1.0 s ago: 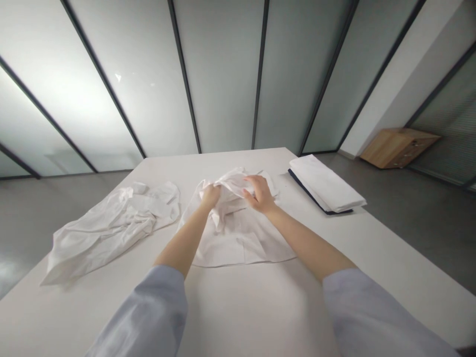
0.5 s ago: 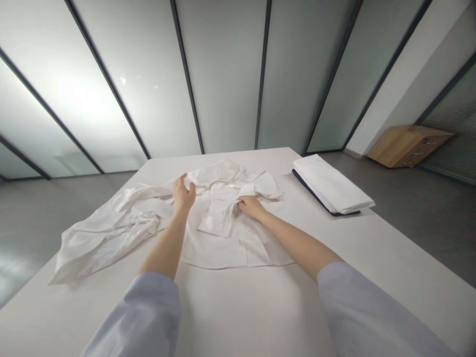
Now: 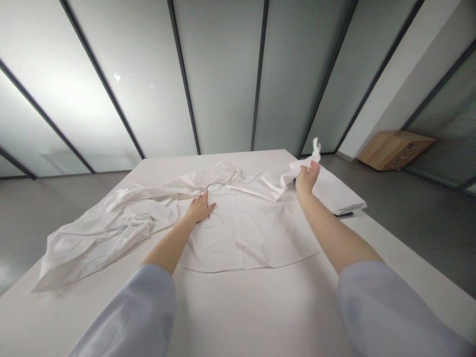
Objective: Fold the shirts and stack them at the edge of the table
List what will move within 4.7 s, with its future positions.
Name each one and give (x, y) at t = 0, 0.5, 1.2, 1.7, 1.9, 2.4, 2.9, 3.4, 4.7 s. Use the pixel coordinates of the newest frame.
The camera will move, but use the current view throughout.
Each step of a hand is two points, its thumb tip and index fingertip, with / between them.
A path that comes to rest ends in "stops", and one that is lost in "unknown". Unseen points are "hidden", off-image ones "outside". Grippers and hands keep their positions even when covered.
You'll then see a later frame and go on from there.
white button-up shirt: (238, 220) (235, 226) (236, 239) (235, 240) (234, 237) (235, 237) (237, 237) (239, 234) (237, 233)
left hand: (214, 204)/(207, 192) (212, 205)/(202, 197) (223, 185)/(226, 181) (212, 194)/(213, 189) (204, 191)/(207, 188) (202, 194)/(201, 191) (209, 200)/(213, 195) (227, 187)/(226, 177) (223, 206)/(212, 199)

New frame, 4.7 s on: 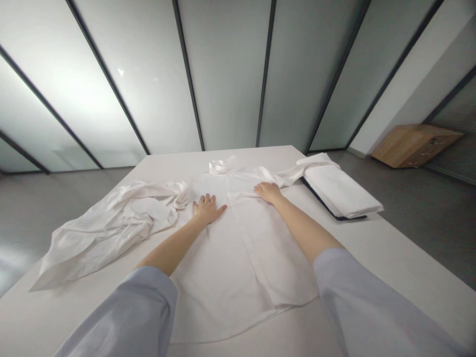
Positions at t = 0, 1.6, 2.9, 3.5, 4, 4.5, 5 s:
left hand: (225, 205)/(215, 198) (218, 201)/(215, 197) (210, 203)/(213, 197) (199, 209)/(204, 201) (203, 215)/(203, 218) (205, 214)/(204, 211) (196, 210)/(200, 198)

